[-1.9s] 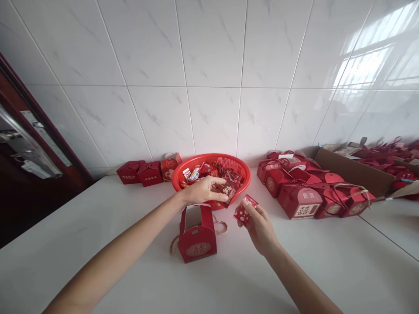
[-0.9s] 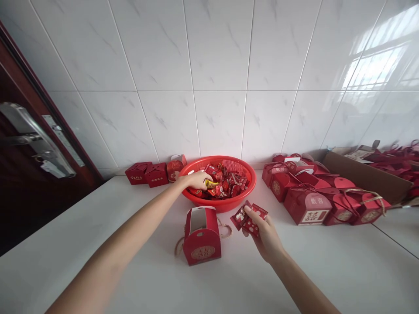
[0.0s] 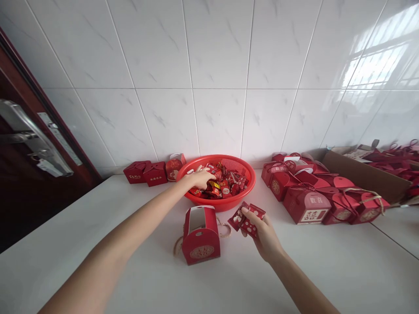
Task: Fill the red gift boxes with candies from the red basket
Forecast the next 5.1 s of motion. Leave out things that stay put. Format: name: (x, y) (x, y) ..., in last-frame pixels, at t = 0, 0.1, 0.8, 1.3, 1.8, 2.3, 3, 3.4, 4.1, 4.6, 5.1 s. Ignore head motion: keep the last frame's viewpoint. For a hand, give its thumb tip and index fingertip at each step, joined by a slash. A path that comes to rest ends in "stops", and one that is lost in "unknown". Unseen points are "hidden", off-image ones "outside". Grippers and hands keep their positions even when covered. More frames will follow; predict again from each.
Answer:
small white and gold wrapped candy: hidden hidden hidden hidden hidden hidden hidden hidden (218, 174) (243, 199) (246, 205)
left hand: (205, 189)/(216, 182) (205, 191)/(217, 184) (217, 182)/(221, 172) (212, 183)/(215, 175) (206, 191)/(210, 193) (208, 175)/(205, 179) (219, 176)/(218, 179) (219, 173)/(218, 173) (216, 177)/(218, 174) (244, 199)/(248, 196) (243, 192)/(246, 189)

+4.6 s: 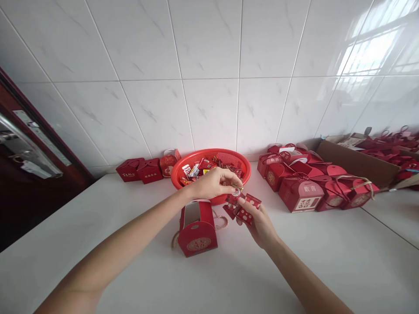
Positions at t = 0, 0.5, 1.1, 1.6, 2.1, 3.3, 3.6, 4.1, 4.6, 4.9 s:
small white and gold wrapped candy: (238, 191) (240, 197) (239, 196) (239, 196) (239, 196) (239, 198) stops
left hand: (238, 192)/(242, 188) (237, 184)/(241, 181) (207, 184)/(208, 182) (213, 168)/(207, 172) (197, 166)/(198, 167) (211, 152)/(213, 148) (195, 194)/(198, 191) stops

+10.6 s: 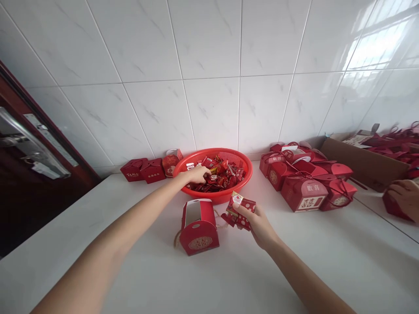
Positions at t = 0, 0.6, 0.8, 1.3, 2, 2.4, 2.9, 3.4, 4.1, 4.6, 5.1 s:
bunch of red candy packets: (239, 212) (240, 210) (240, 211) (242, 209) (241, 210) (241, 210) (239, 213) (202, 195) (203, 207) (203, 209) (200, 217)
small white and gold wrapped candy: (238, 199) (237, 197) (238, 197) (240, 196) (239, 197) (238, 197) (235, 197) (200, 182) (197, 205) hidden hidden
orange-red wrapped candy: hidden hidden hidden (212, 168) (188, 199) hidden hidden hidden hidden hidden hidden
left hand: (203, 181)/(211, 178) (221, 188)/(222, 183) (220, 187)/(218, 184) (216, 174)/(219, 165) (190, 207)/(199, 191) (194, 204)/(199, 200) (188, 210)/(200, 205) (184, 222)/(200, 211) (181, 243)/(202, 203) (182, 241)/(203, 204) (181, 236)/(207, 199)
right hand: (232, 202)/(233, 212) (234, 201)/(233, 210) (234, 200)/(232, 210) (236, 200)/(236, 210) (235, 201)/(236, 210) (234, 201)/(235, 211) (233, 201)/(233, 210) (197, 190)/(195, 188) (197, 207)/(207, 212) (200, 206)/(194, 205) (202, 194)/(204, 197)

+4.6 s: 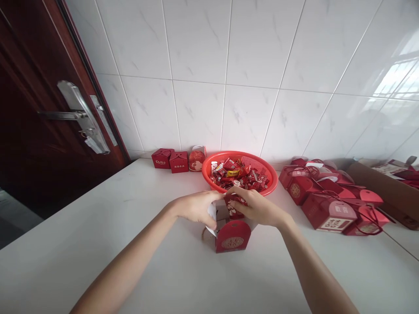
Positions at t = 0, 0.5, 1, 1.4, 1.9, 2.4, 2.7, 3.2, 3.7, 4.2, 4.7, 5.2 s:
bunch of red candy packets: (236, 206) (238, 212) (237, 220) (238, 220) (232, 224) (232, 224) hidden hidden hidden hidden hidden hidden
left hand: (216, 230)/(233, 201) (217, 226)/(240, 197) (234, 236)/(238, 191) (235, 243)/(240, 193) (235, 240)/(237, 195) (236, 234)/(239, 195) (232, 209)/(236, 191) (239, 211)/(232, 217) (235, 224)/(240, 215) (235, 223)/(241, 213) (232, 220)/(239, 208) (236, 227)/(239, 208)
right hand: (234, 203)/(227, 201) (240, 192)/(242, 195) (236, 189)/(238, 200) (242, 196)/(237, 196) (246, 203)/(236, 200) (241, 233)/(240, 225) (247, 227)/(245, 221) (249, 219)/(247, 210) (257, 215)/(254, 211) (249, 231)/(243, 220) (250, 229)/(244, 217) (252, 225)/(250, 213)

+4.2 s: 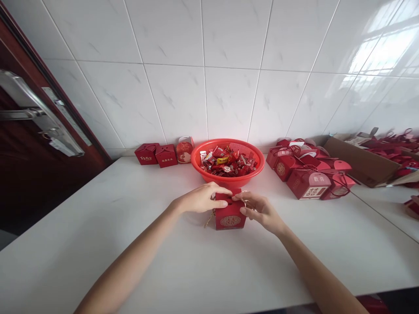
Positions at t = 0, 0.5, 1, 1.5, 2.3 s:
red gift box with rope handles: (229, 211) (230, 211) (232, 210) (235, 211) (215, 217)
left hand: (228, 204)/(233, 195) (224, 202)/(230, 191) (229, 208)/(230, 191) (223, 188)/(227, 178) (222, 179)/(226, 165)
right hand: (241, 209)/(234, 200) (241, 206)/(235, 198) (243, 203)/(240, 194) (255, 192)/(252, 183) (227, 183)/(228, 169)

